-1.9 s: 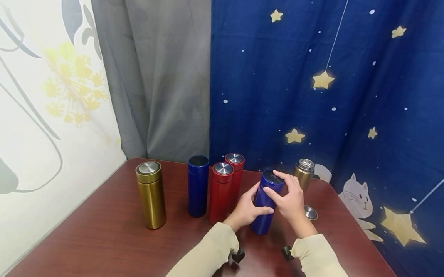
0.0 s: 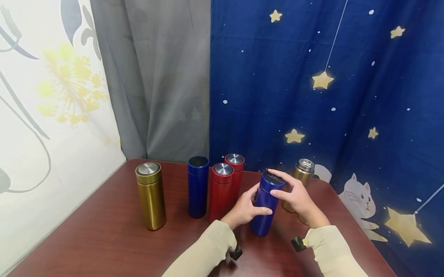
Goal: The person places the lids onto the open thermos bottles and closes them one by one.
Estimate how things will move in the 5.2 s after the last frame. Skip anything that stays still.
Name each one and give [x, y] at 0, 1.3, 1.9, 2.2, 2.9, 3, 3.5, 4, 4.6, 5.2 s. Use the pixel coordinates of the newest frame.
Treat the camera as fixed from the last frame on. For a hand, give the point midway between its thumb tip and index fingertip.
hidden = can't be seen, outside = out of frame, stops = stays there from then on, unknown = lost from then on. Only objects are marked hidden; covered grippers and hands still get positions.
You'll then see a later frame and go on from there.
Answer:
right hand: [267, 181] [264, 179] [267, 181] [267, 182] [264, 182] [264, 182] [265, 181] [265, 182] [261, 178] [258, 175]

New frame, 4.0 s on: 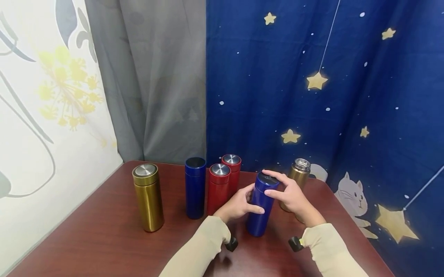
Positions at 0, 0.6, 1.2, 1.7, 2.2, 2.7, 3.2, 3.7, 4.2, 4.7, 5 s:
blue thermos bottle: [260, 210] [259, 208] [257, 205] [254, 201] [251, 198] stops
blue thermos lid: [267, 182] [265, 179] [263, 177] [259, 174] [255, 171] stops
left hand: [261, 196] [260, 192] [258, 189] [253, 188] [248, 184] [247, 185] [244, 191] [248, 196] [252, 200] [258, 203] [261, 204]
right hand: [261, 181] [258, 178] [254, 175] [251, 172] [247, 168] [247, 168] [254, 172] [258, 181] [264, 189] [269, 201] [277, 206]

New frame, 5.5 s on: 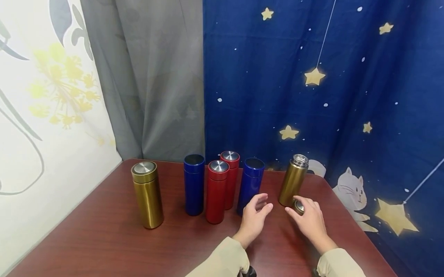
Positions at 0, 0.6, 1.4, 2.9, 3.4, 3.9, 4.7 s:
gold thermos bottle: [292, 182] [292, 182] [292, 182] [292, 182] [290, 181] [283, 181] [282, 181]
left hand: [267, 200] [272, 198] [279, 193] [282, 185] [282, 181] [277, 181] [277, 180]
right hand: [287, 203] [295, 205] [297, 205] [300, 200] [296, 200] [290, 201] [290, 207]

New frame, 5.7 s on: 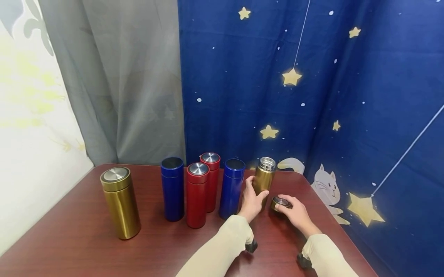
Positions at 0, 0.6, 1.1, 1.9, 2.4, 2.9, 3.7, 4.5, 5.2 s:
gold thermos bottle: [262, 185] [261, 189] [261, 191] [260, 194] stops
gold thermos lid with silver top: [281, 204] [283, 203] [287, 197] [286, 188] [284, 178] [278, 173] [271, 169] [265, 170] [265, 171]
left hand: [257, 183] [258, 185] [257, 187] [257, 190] [256, 192] stops
right hand: [274, 201] [276, 199] [279, 193] [282, 184] [281, 176] [275, 171] [265, 166] [259, 170] [260, 172]

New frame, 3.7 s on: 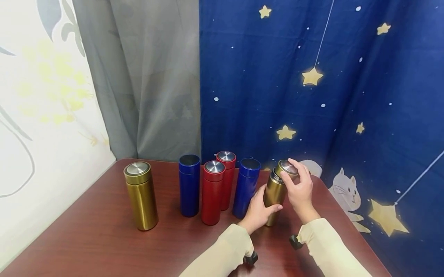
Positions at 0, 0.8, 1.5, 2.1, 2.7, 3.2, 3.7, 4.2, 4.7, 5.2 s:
left hand: [272, 194] [272, 195] [272, 195] [274, 186] stops
right hand: [282, 167] [275, 171] [276, 173] [275, 173] [272, 172] [277, 171] stops

